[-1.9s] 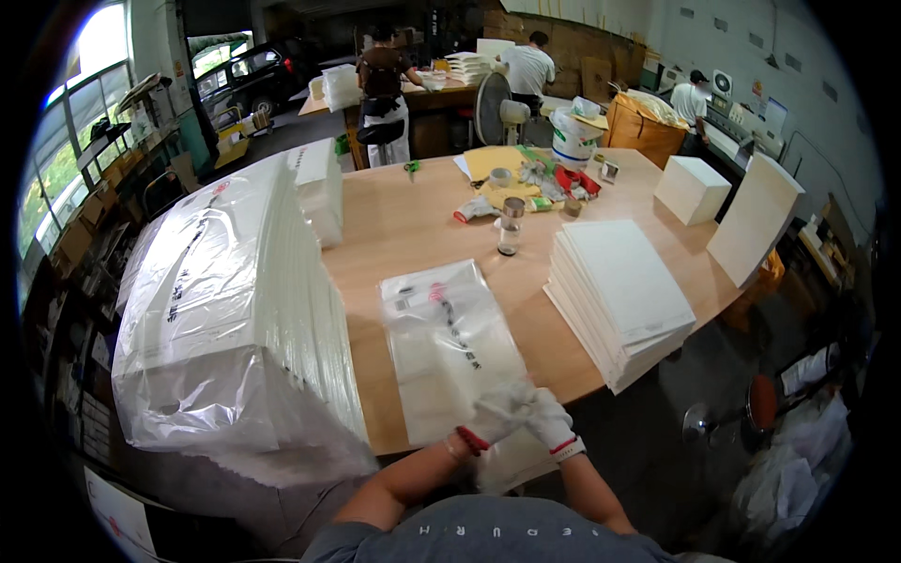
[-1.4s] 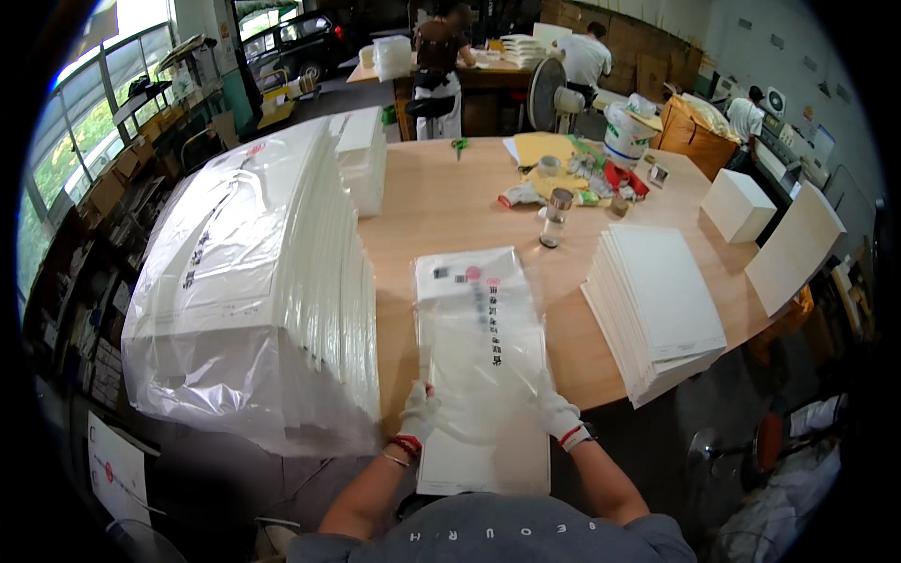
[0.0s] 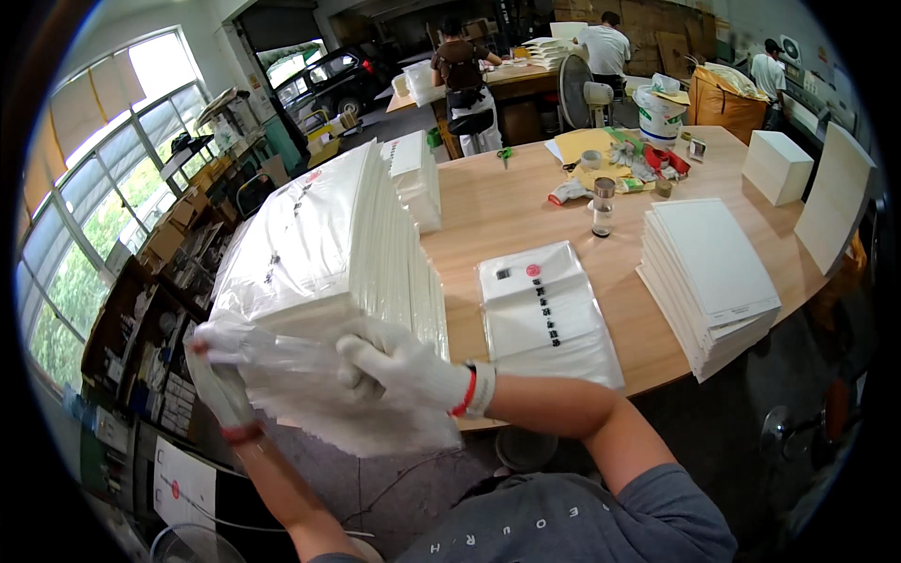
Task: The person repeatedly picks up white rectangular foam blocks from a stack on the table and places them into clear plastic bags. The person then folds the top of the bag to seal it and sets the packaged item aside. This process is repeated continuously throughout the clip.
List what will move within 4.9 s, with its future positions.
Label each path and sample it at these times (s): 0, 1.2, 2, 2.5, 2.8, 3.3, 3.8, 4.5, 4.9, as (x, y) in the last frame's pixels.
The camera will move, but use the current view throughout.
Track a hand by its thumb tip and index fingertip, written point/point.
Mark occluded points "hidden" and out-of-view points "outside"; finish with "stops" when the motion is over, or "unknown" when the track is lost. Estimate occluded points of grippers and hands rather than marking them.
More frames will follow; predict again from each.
clear printed plastic bag: (546, 318) (543, 309) (571, 315) (559, 326) (559, 326) (550, 314) (558, 330) (552, 364) (557, 380)
white rectangular sheet block: (715, 258) (715, 258) (721, 259) (681, 370) (699, 360) (616, 387) (573, 387) (557, 403) (557, 377)
left hand: (199, 354)/(206, 341) (542, 307)/(548, 301) (608, 370)/(616, 350) (634, 405)/(635, 393) (635, 444)/(642, 403) (601, 318)/(607, 307) (548, 360)/(550, 347) (512, 423)/(503, 419) (507, 462)/(495, 461)
right hand: (357, 350)/(348, 343) (565, 344)/(568, 335) (723, 305)/(727, 287) (717, 386)/(706, 382) (664, 416)/(673, 399) (636, 438)/(642, 425) (617, 343)/(625, 332) (613, 429)/(616, 404) (616, 465)/(615, 442)

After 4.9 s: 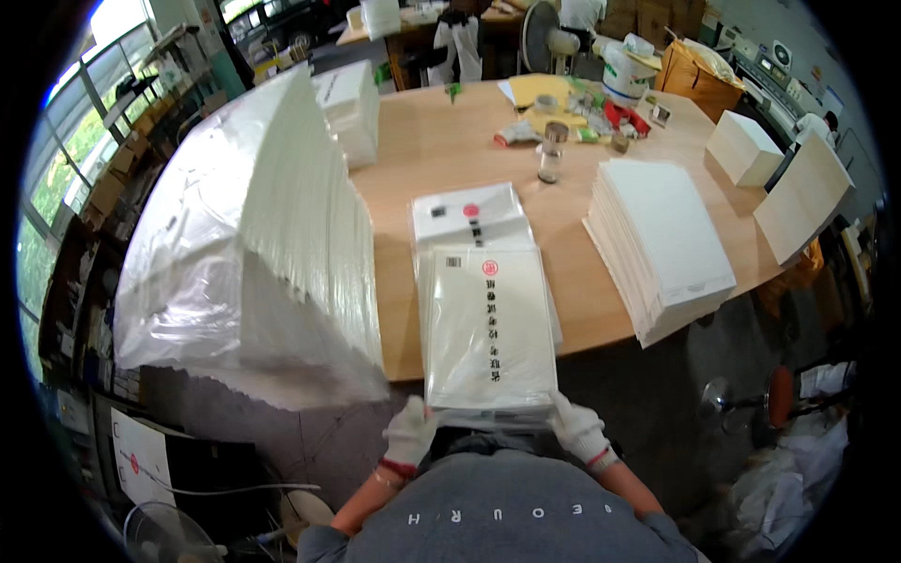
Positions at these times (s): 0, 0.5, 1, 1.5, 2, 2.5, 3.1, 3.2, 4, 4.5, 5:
clear printed plastic bag: (489, 332) (437, 271) (203, 193) (204, 179) stops
white rectangular sheet block: (489, 329) (437, 265) (206, 186) (206, 178) stops
clear printed plastic bag: (470, 220) (470, 220) (470, 220) (478, 277) (478, 269) (483, 260) (496, 273) (497, 274) (486, 278) (481, 277) (487, 272)
white rectangular sheet block: (667, 228) (667, 228) (667, 228) (667, 228) (667, 228) (667, 228) (668, 231) (670, 230) (615, 311) (536, 348) (499, 338)
left hand: (437, 418)/(425, 416) (393, 404)/(387, 398) (144, 360)/(151, 352) (503, 335)/(498, 330) (479, 284)/(479, 288) (499, 249)/(501, 234) (540, 326)/(547, 304) (552, 343)/(562, 322) (570, 394)/(575, 352) (543, 313)/(542, 293) (447, 304)/(443, 284)
right hand: (551, 427)/(550, 403) (500, 332)/(491, 321) (224, 194)/(250, 191) (572, 309)/(554, 309) (510, 313)/(511, 310) (484, 302)/(486, 295) (654, 305)/(666, 275) (655, 304)/(665, 278) (595, 362)/(601, 341) (550, 372)/(556, 357) (544, 302)/(556, 294)

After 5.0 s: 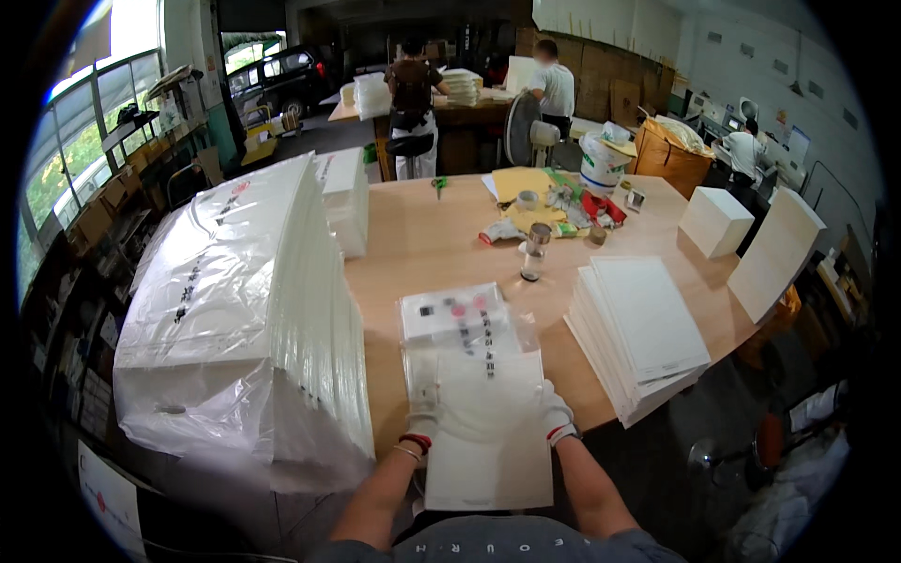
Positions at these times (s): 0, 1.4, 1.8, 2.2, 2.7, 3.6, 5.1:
clear printed plastic bag: (476, 369) (476, 405) (484, 400) (482, 418) (480, 423) (216, 261) (212, 254)
white rectangular sheet block: (487, 429) (479, 438) (488, 434) (485, 441) (480, 422) (220, 252) (215, 255)
clear printed plastic bag: hidden (454, 315) (454, 315) (454, 315) (454, 315) (454, 315) (481, 365)
left hand: (438, 399)/(434, 380) (498, 480)/(496, 470) (431, 454)/(427, 441) (436, 472)/(429, 472) (434, 510)/(433, 506) (122, 378)/(127, 369) (495, 346)/(496, 328)
right hand: (531, 395)/(542, 388) (524, 471)/(539, 442) (535, 452)/(547, 431) (541, 473)/(547, 463) (547, 515)/(556, 517) (273, 401)/(262, 398) (480, 381)/(482, 373)

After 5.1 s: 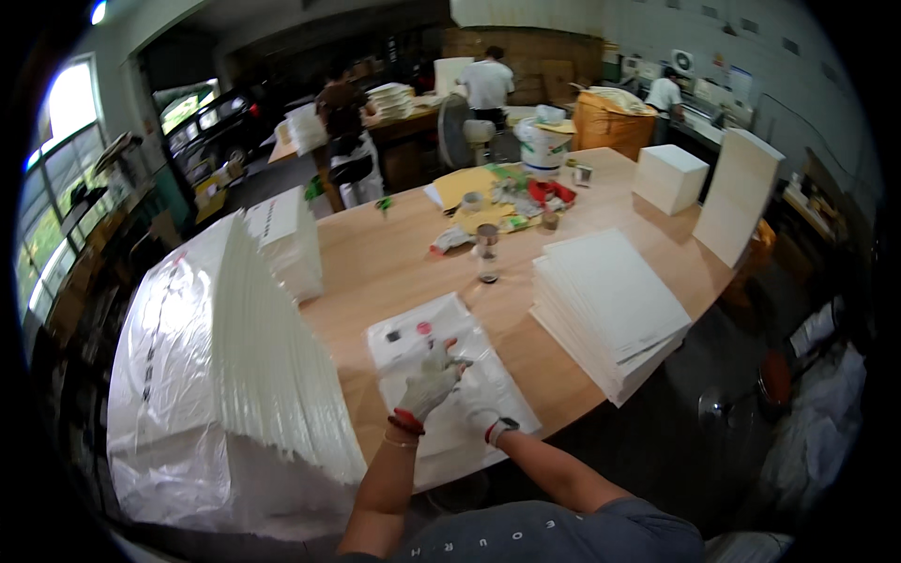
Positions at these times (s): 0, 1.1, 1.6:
white rectangular sheet block: (619, 291) (580, 406) (554, 412)
left hand: (457, 362)/(454, 343) (539, 447)/(532, 438) (467, 390)/(446, 360)
right hand: (454, 397)/(454, 389) (624, 414)/(614, 405) (566, 467)/(565, 451)

